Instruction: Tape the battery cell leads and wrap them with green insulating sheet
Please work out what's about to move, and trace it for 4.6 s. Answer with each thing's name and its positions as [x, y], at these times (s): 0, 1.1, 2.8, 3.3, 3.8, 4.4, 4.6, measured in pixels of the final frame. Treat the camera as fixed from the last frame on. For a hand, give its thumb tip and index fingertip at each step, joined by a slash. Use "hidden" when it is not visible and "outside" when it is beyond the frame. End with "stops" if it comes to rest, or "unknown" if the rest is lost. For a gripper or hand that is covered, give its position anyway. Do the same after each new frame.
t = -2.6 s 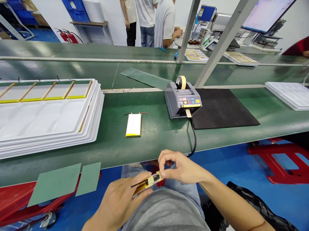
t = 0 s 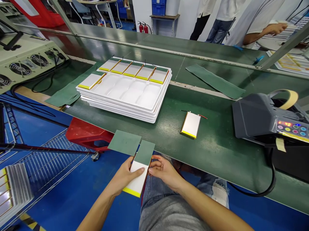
silver battery cell with yellow edge: [136, 178] [188, 203] [86, 63] [101, 80] [109, 73] hidden hidden
silver battery cell with yellow edge: [191, 124] [191, 124] [191, 124] [191, 124] [191, 124] [194, 118] [194, 125]
green insulating sheet piece: [144, 153] [188, 191] [99, 62] [108, 74] [111, 72] hidden hidden
piece of yellow tape: [281, 144] [281, 144] [281, 144] [281, 144] [281, 144] [278, 139] [289, 140]
left hand: [147, 166]/[143, 159] [172, 201]/[171, 158] [103, 62]/[98, 60] [105, 75]/[100, 72] [119, 85]/[115, 78] [199, 124]/[193, 108] unknown
right hand: [148, 172]/[150, 159] [186, 175]/[192, 177] unknown

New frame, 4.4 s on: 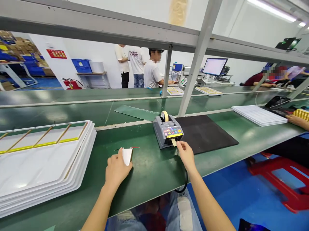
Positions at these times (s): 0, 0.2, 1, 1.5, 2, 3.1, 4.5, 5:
silver battery cell with yellow edge: [127, 157] [126, 164] [125, 214] outside outside outside outside outside
piece of yellow tape: [174, 142] [174, 142] [180, 138] [133, 171] [130, 175] [151, 218] [140, 213] [141, 212]
piece of yellow tape: hidden hidden [171, 142] [148, 205] [147, 205] [138, 207] [134, 219] [133, 223]
right hand: [179, 143]/[178, 144] [174, 146]/[173, 149] [173, 148]/[180, 138] [150, 208]/[136, 177] [146, 212]/[134, 179] [151, 229]/[154, 213] [142, 214]/[145, 218] [140, 222]/[139, 211]

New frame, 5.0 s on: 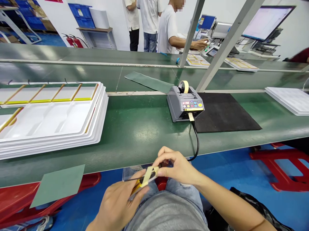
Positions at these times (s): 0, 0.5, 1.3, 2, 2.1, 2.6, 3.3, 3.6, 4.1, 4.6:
silver battery cell with yellow edge: [143, 182] [142, 180] [144, 182] [131, 189] [127, 189] outside outside outside [48, 230] outside
green insulating sheet piece: [58, 185] [58, 185] [58, 185] [58, 185] [58, 185] [58, 185] [58, 185] [58, 185] [55, 191] [70, 209]
piece of yellow tape: [147, 176] [148, 165] [148, 175] [134, 179] [128, 180] hidden hidden hidden hidden hidden
left hand: [144, 188]/[143, 178] [146, 182]/[144, 165] [147, 187]/[145, 165] [136, 189]/[126, 163] [130, 189]/[119, 164] [79, 213]/[86, 208] [65, 204]/[69, 204] [64, 204]/[67, 205] [62, 197]/[61, 212] outside/[62, 225]
right hand: [155, 176]/[153, 168] [154, 168]/[152, 160] [150, 171]/[152, 174] [131, 184]/[131, 175] [126, 191]/[122, 180] [102, 206]/[106, 197] [68, 209]/[77, 189] [67, 209]/[75, 190] [69, 210]/[74, 195] [96, 177]/[93, 178]

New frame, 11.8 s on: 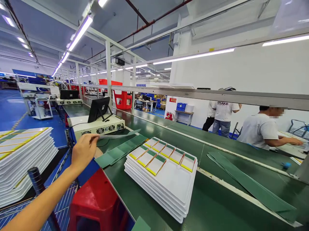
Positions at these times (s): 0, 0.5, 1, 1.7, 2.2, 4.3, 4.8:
long strip of green insulating sheets: [116, 135] hidden hidden hidden outside outside outside

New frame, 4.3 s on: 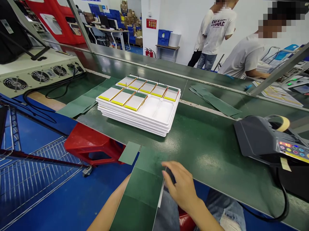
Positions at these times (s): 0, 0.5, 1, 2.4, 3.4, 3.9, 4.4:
long strip of green insulating sheets: [140, 196] [138, 208] [135, 220] [188, 217] [181, 215] outside outside
green insulating sheet piece: hidden hidden hidden [191, 184] [186, 177] [183, 179] [187, 182]
right hand: [164, 172]/[161, 164] [169, 188]/[171, 190] [148, 202]/[147, 194] [198, 189]/[205, 207] [201, 187]/[200, 189] [188, 186]/[185, 170] outside/[203, 220]

